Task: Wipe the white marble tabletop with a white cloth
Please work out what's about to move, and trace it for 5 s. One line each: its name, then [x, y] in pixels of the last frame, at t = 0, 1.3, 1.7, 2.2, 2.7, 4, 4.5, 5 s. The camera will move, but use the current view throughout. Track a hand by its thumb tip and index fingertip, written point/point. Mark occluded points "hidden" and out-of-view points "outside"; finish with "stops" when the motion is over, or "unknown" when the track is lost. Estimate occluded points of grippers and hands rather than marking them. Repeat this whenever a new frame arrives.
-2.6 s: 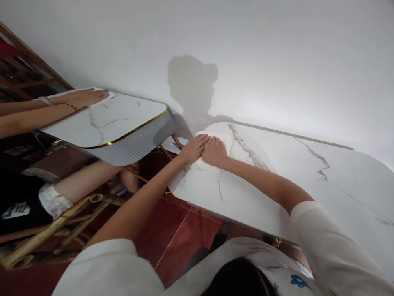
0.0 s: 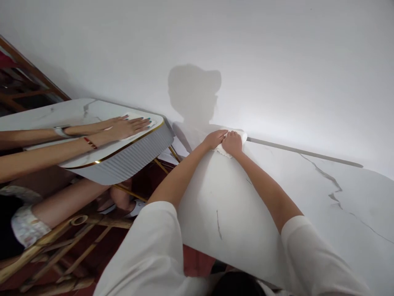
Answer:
white cloth: [229, 142] [227, 189] [228, 156] [245, 148] [248, 173] [253, 161] [265, 152] [271, 174]
left hand: [225, 136]/[229, 132] [223, 183]/[225, 168] [225, 149]/[228, 142] [244, 142]/[247, 137] [245, 167]/[251, 157] [252, 157]/[253, 149] [263, 147]/[263, 143] [269, 169]/[273, 160]
right hand: [226, 138]/[228, 134] [227, 187]/[223, 173] [228, 152]/[226, 146] [246, 144]/[245, 138] [247, 171]/[249, 158] [256, 159]/[250, 150] [266, 149]/[263, 141] [273, 172]/[271, 161]

